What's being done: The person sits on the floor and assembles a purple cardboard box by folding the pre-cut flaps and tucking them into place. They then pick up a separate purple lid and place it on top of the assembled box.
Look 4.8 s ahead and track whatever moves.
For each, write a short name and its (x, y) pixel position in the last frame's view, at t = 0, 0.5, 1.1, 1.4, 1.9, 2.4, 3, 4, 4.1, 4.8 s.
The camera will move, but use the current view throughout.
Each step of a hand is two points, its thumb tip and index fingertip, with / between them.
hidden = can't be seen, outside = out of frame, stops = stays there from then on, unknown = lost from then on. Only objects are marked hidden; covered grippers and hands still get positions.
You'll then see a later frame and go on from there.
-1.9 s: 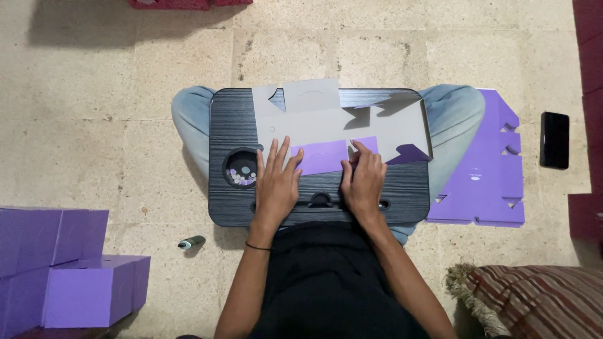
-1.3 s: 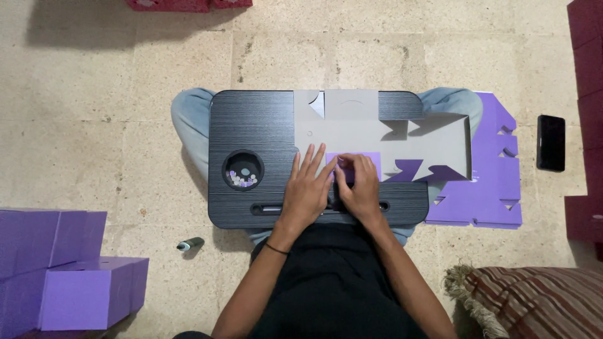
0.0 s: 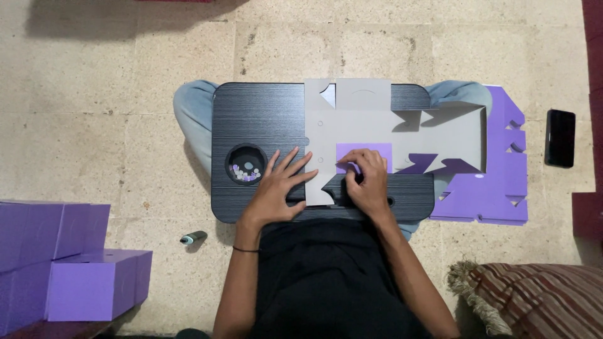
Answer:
purple cardboard box with grey inside: (391, 137) (391, 139) (391, 139) (391, 138) (392, 135) (395, 138) (396, 137) (396, 139) (393, 140) (362, 146)
left hand: (305, 207)/(320, 176) (315, 168)/(307, 157) (314, 168)/(312, 161) (317, 169)/(311, 158) (307, 162)/(304, 145) (314, 98)/(308, 78) (320, 138)/(323, 126) (335, 123)/(336, 112) (343, 111)/(333, 86) (340, 151)/(330, 135)
right hand: (351, 170)/(341, 167) (334, 177)/(338, 176) (323, 172)/(339, 172) (327, 173)/(340, 173) (329, 174)/(335, 161) (330, 172)/(337, 163) (329, 171)/(336, 162) (331, 172)/(338, 162) (329, 175)/(335, 165) (312, 199)/(317, 186)

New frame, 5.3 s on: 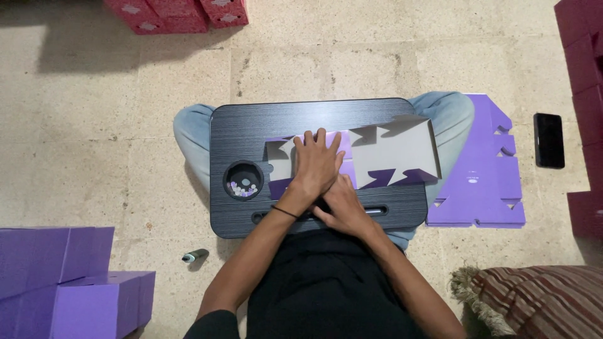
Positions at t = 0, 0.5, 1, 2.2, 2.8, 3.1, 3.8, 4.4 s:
purple cardboard box with grey inside: (353, 159) (356, 159) (354, 157) (303, 160) (296, 171) stops
left hand: (345, 155)/(339, 136) (357, 159)/(347, 136) (352, 158)/(343, 132) (284, 162)/(299, 138) (320, 202)/(299, 156) (313, 188)/(298, 153) (325, 168)/(322, 160) (328, 152)/(341, 136)
right hand: (315, 208)/(314, 195) (314, 212)/(308, 187) (318, 212)/(310, 185) (344, 208)/(340, 202) (342, 196)/(344, 189) (326, 193)/(342, 189) stops

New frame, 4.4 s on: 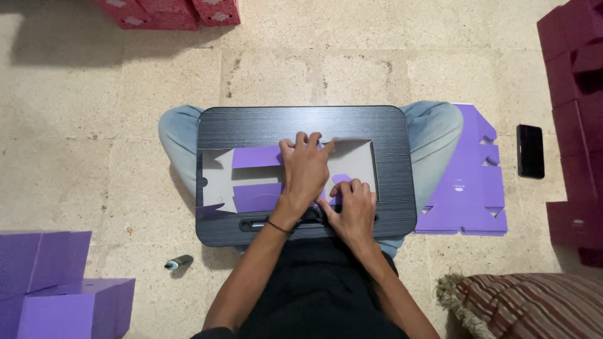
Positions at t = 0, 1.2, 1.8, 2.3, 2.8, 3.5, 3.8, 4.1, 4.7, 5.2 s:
left hand: (320, 160)/(334, 144) (330, 181)/(339, 155) (348, 176)/(339, 153) (340, 175)/(340, 155) (341, 177)/(340, 153) (343, 179)/(341, 154) (343, 178)/(346, 153) (352, 186)/(371, 161) (356, 189)/(368, 167) (354, 189)/(368, 166)
right hand: (320, 202)/(335, 199) (339, 190)/(338, 173) (353, 178)/(350, 173) (345, 181)/(346, 153) (342, 178)/(347, 153) (387, 151)/(391, 140) (367, 160)/(370, 151) (367, 159)/(370, 151) (368, 145)/(380, 152) (375, 194)/(388, 201)

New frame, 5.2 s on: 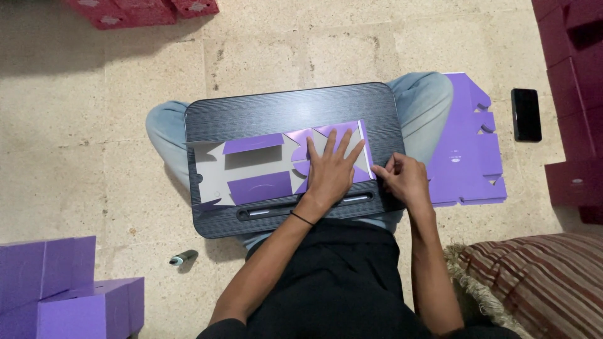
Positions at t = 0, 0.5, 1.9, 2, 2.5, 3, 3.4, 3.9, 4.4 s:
purple cardboard box with grey inside: (283, 164) (283, 164) (287, 164) (286, 164) (275, 118) (238, 141) (241, 136) (255, 134) (256, 138)
left hand: (350, 167)/(363, 143) (350, 167)/(363, 144) (326, 143)/(326, 131) (325, 144)/(326, 129) (260, 78)/(257, 60) (208, 161)/(189, 165) (213, 182)/(184, 178) (274, 148)/(274, 140) (278, 150)/(278, 150)
right hand: (372, 170)/(385, 176) (374, 186)/(385, 189) (374, 187)/(386, 191) (375, 187)/(387, 191) (372, 181)/(384, 189) (357, 179)/(349, 157) (331, 150)/(330, 145) (340, 143)/(337, 140) (338, 142)/(344, 138)

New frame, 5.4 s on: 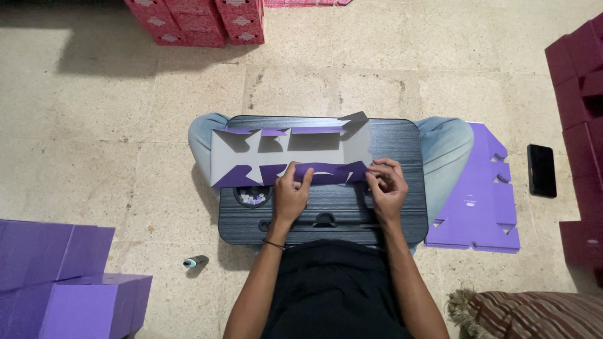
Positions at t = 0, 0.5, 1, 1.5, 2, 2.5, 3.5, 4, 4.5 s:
purple cardboard box with grey inside: (289, 154) (289, 155) (291, 154) (293, 153) (299, 149) (305, 146) (319, 140) (340, 153) (324, 145)
left hand: (310, 172)/(310, 174) (313, 175)/(315, 176) (314, 176)/(316, 179) (318, 179)/(319, 180) (310, 180)/(308, 167) (289, 169)/(281, 154) (321, 180)/(326, 172) (339, 205)/(322, 186) (295, 168)/(283, 163)
right hand: (369, 172)/(369, 167) (355, 178)/(351, 171) (359, 178)/(352, 172) (353, 183)/(351, 171) (356, 179)/(359, 179) (361, 175)/(366, 179) (349, 181)/(352, 182) (373, 177)/(390, 156) (373, 179)/(369, 174)

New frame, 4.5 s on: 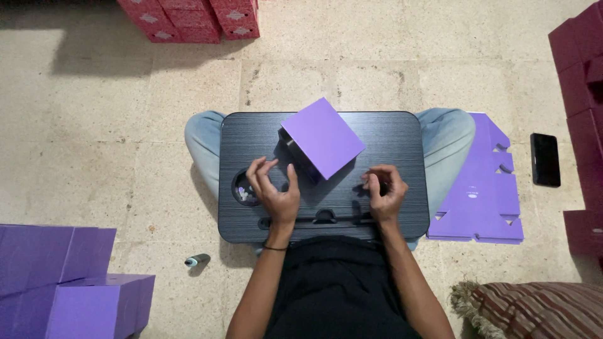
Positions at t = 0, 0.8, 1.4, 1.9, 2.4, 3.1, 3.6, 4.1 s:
purple cardboard box with grey inside: (322, 141) (359, 142) (358, 142) (345, 140) (341, 142) (340, 144) (342, 145) (344, 147)
left hand: (293, 166)/(280, 160) (322, 175)/(321, 169) (316, 175)/(312, 176) (312, 186)/(312, 152) (314, 184)/(316, 158) (314, 183)/(316, 163) (316, 177)/(310, 171) (322, 178)/(314, 178)
right hand: (372, 174)/(369, 169) (389, 169)/(380, 180) (387, 163)/(393, 160) (367, 181)/(370, 159) (355, 179)/(351, 164) (350, 178)/(351, 164) (348, 179)/(355, 174) (352, 179)/(362, 179)

